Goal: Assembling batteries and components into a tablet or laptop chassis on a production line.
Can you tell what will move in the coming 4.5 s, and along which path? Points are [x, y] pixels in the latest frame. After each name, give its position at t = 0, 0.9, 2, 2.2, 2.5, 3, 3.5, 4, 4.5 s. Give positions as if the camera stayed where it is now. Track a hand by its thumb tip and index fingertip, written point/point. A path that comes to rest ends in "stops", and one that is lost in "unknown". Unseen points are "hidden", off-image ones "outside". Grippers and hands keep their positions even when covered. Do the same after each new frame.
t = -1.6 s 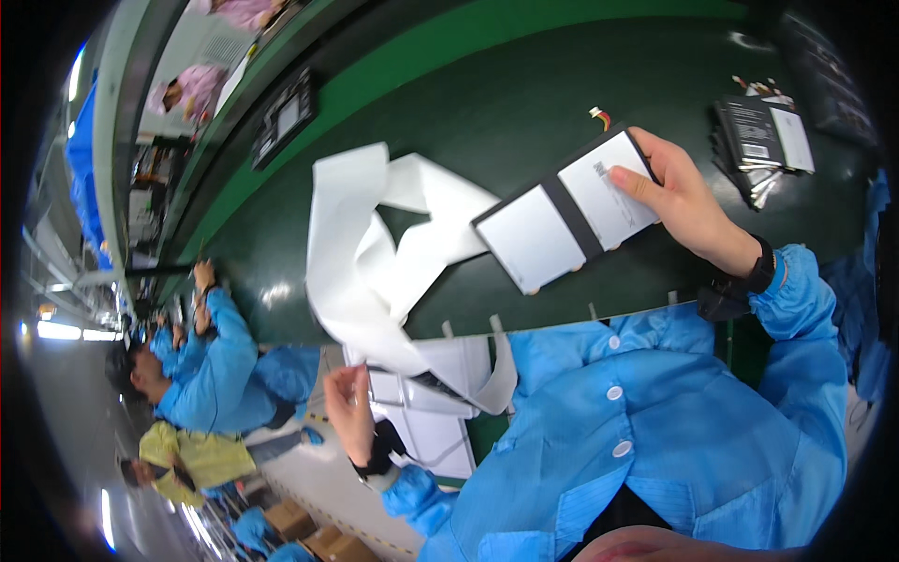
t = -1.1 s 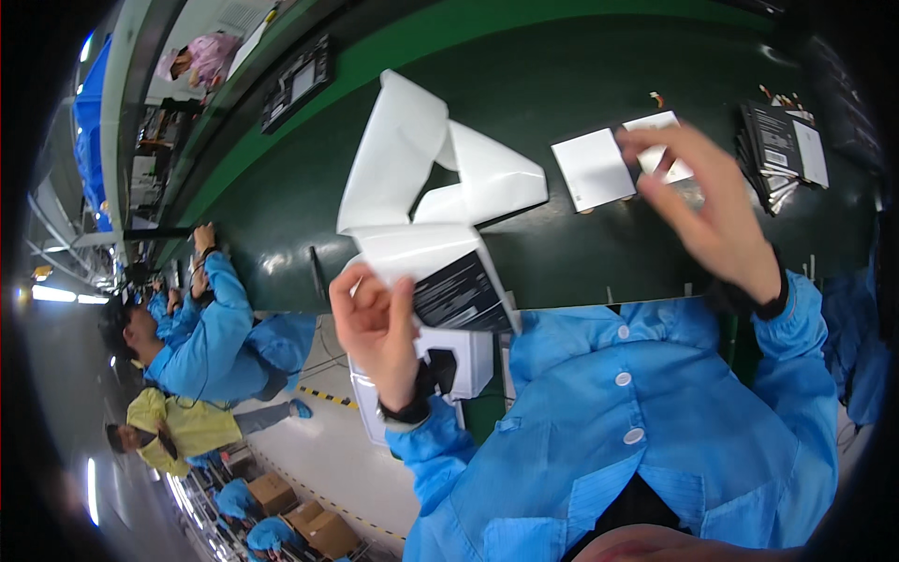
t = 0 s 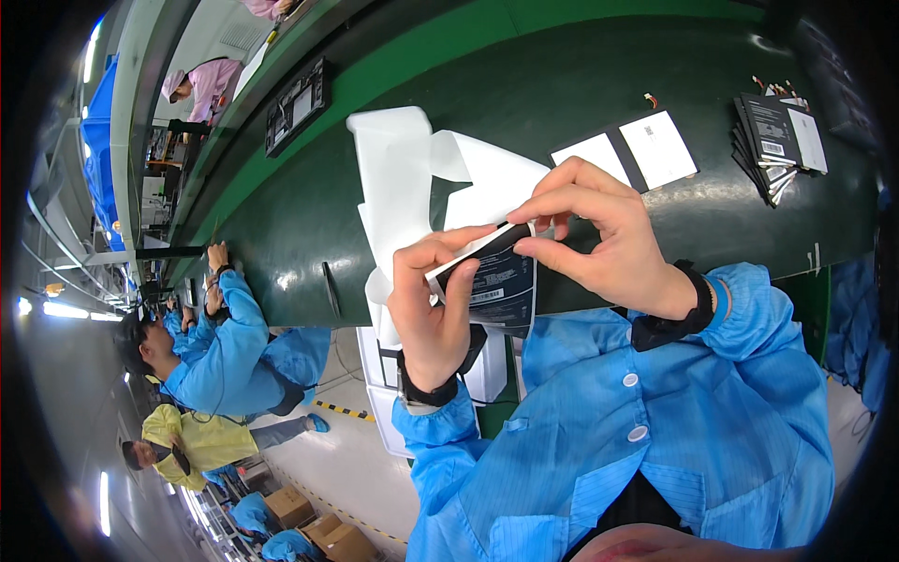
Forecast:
black printed battery label: [485, 263] [550, 248] [601, 183] [600, 184] [601, 181] stops
long white label backing strip: [428, 218] [448, 225] [414, 204] stops
left hand: [472, 256]/[449, 256] [450, 239]/[461, 224] [527, 219]/[551, 179] stops
right hand: [525, 244]/[519, 219] [606, 189]/[616, 176] [616, 147]/[625, 147] [616, 150]/[624, 147] [617, 145]/[624, 145] stops

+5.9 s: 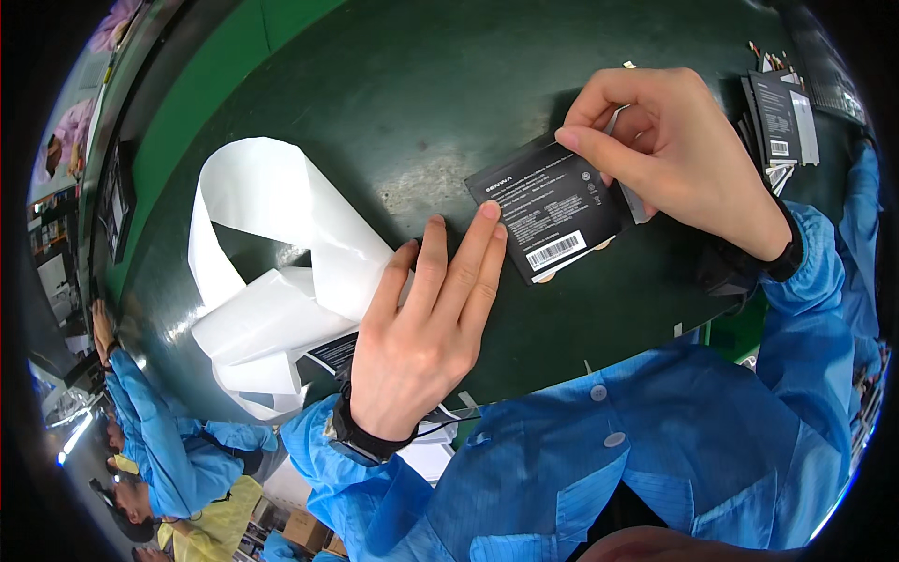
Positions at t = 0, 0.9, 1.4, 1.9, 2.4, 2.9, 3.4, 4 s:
left hand: [453, 299]/[482, 230] [452, 303]/[493, 222] [509, 339]/[538, 248] [569, 343]/[603, 228] [578, 344]/[604, 222] [573, 319]/[586, 186] [544, 284]/[547, 155] [486, 187]/[511, 120]
right hand: [571, 138]/[584, 143] [623, 270]/[576, 152] unknown

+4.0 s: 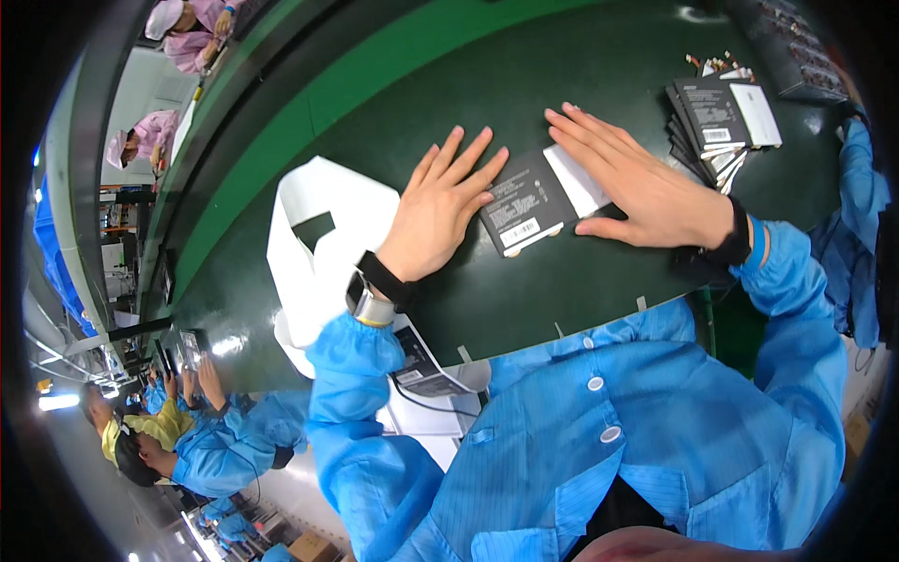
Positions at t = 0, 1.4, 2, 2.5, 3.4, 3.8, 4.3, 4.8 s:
silver two-cell battery pack: [551, 191] [718, 114] [732, 113] stops
black printed battery label: [514, 208] [705, 119] [713, 114] stops
long white label backing strip: [330, 263] [330, 263] [321, 279] [360, 257] [341, 251] [342, 243] [307, 278] [332, 286]
silver two-cell battery pack: hidden hidden hidden [352, 421] [345, 408] [405, 372] [509, 240] [509, 240]
black printed battery label: hidden hidden hidden [395, 298] [386, 276] [398, 255] [391, 343] [392, 354]
left hand: [489, 197]/[504, 152] [328, 162]/[325, 139] [212, 303]/[212, 280] [312, 410]/[311, 397] [337, 413]/[323, 414] [374, 368]/[361, 338] [412, 208]/[402, 180] [362, 329]/[336, 312]
right hand: [585, 228]/[559, 132] [722, 106]/[717, 78] [396, 391]/[375, 353] [371, 244]/[392, 256] [378, 227]/[394, 227] [395, 199]/[409, 201] [452, 247]/[451, 243] [407, 322]/[394, 293]

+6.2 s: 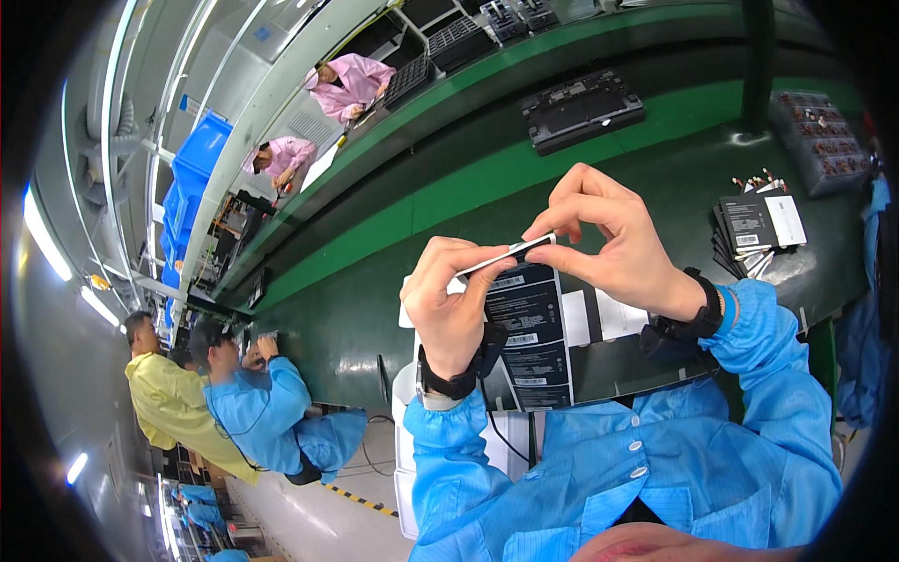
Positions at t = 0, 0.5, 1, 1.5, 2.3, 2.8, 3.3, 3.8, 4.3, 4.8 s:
long white label backing strip: [506, 309] [530, 303] [454, 319] [447, 312] stops
black printed battery label: [517, 270] [532, 256] [577, 190] [653, 256] [594, 325] [594, 324] [593, 324] [593, 324] stops
left hand: [500, 257]/[494, 248] [482, 263]/[482, 239] [361, 254]/[363, 240] [550, 365]/[550, 329] [550, 349]/[557, 330] [552, 352]/[559, 328] [552, 353]/[560, 328] [551, 355]/[565, 326] stops
right hand: [539, 255]/[534, 233] [552, 217]/[550, 204] [642, 176]/[633, 153] [683, 243]/[680, 236] [608, 299]/[613, 302] [609, 299]/[614, 302] [607, 299]/[612, 302] [607, 298]/[612, 301] [603, 277]/[613, 274] [651, 348]/[626, 276]

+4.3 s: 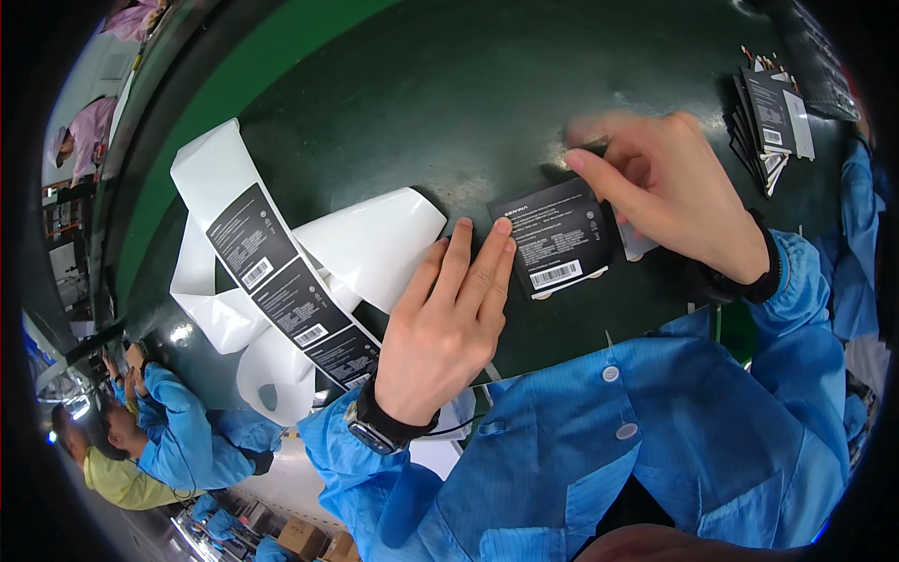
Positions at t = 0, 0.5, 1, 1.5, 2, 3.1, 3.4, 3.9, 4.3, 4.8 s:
silver two-cell battery pack: [582, 230] [582, 230] [582, 230] [582, 230] [582, 230] [594, 220] [604, 207] [602, 213] [608, 221] [585, 238]
black printed battery label: [552, 240] [548, 228] [548, 228] [548, 228] [548, 228] [540, 238] [547, 230] [545, 233] [552, 237] [556, 289]
open dark laptop chassis: outside outside outside outside outside outside outside [495, 26] [496, 44] [496, 44]
left hand: [474, 303]/[500, 242] [485, 304]/[501, 241] [548, 343]/[555, 253] [601, 350]/[606, 229] [566, 301]/[549, 172] [271, 23]/[256, 51] outside [351, 106]/[388, 118] [411, 164]/[367, 137] [576, 218]/[545, 188]
right hand: [579, 163]/[585, 151] [641, 263]/[608, 155] [635, 264]/[604, 162] [627, 260]/[604, 163] [616, 255]/[596, 156] [626, 267]/[614, 143] [631, 241]/[632, 109] [644, 237]/[636, 117] [664, 236]/[664, 135] [686, 196]/[676, 152]

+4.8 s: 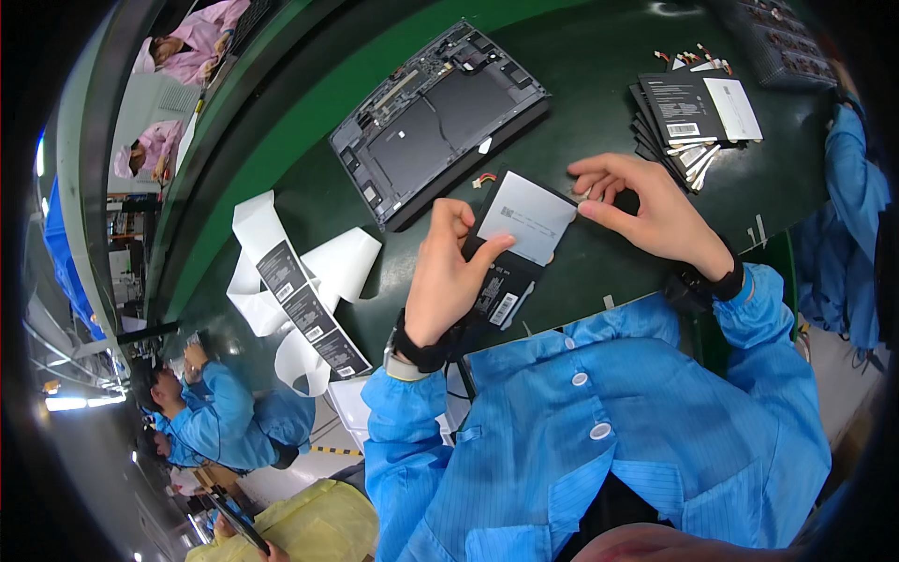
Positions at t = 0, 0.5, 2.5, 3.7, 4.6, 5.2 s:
silver two-cell battery pack: [511, 253] [503, 284] [427, 281] [442, 284] [512, 263] [547, 140]
black printed battery label: [497, 295] [512, 347] hidden hidden hidden [511, 171]
tan adhesive liner strip: hidden [532, 198] [514, 229] [743, 246] hidden hidden
left hand: [502, 237]/[477, 217] [500, 280]/[517, 226] [403, 260]/[375, 205] [362, 281]/[426, 178] [575, 306]/[439, 186] [472, 209]/[341, 139]
right hand: [588, 207]/[575, 173] [559, 199]/[559, 214] [561, 241]/[559, 245] [766, 273]/[752, 272] [714, 315]/[715, 298] [631, 85]/[624, 85]

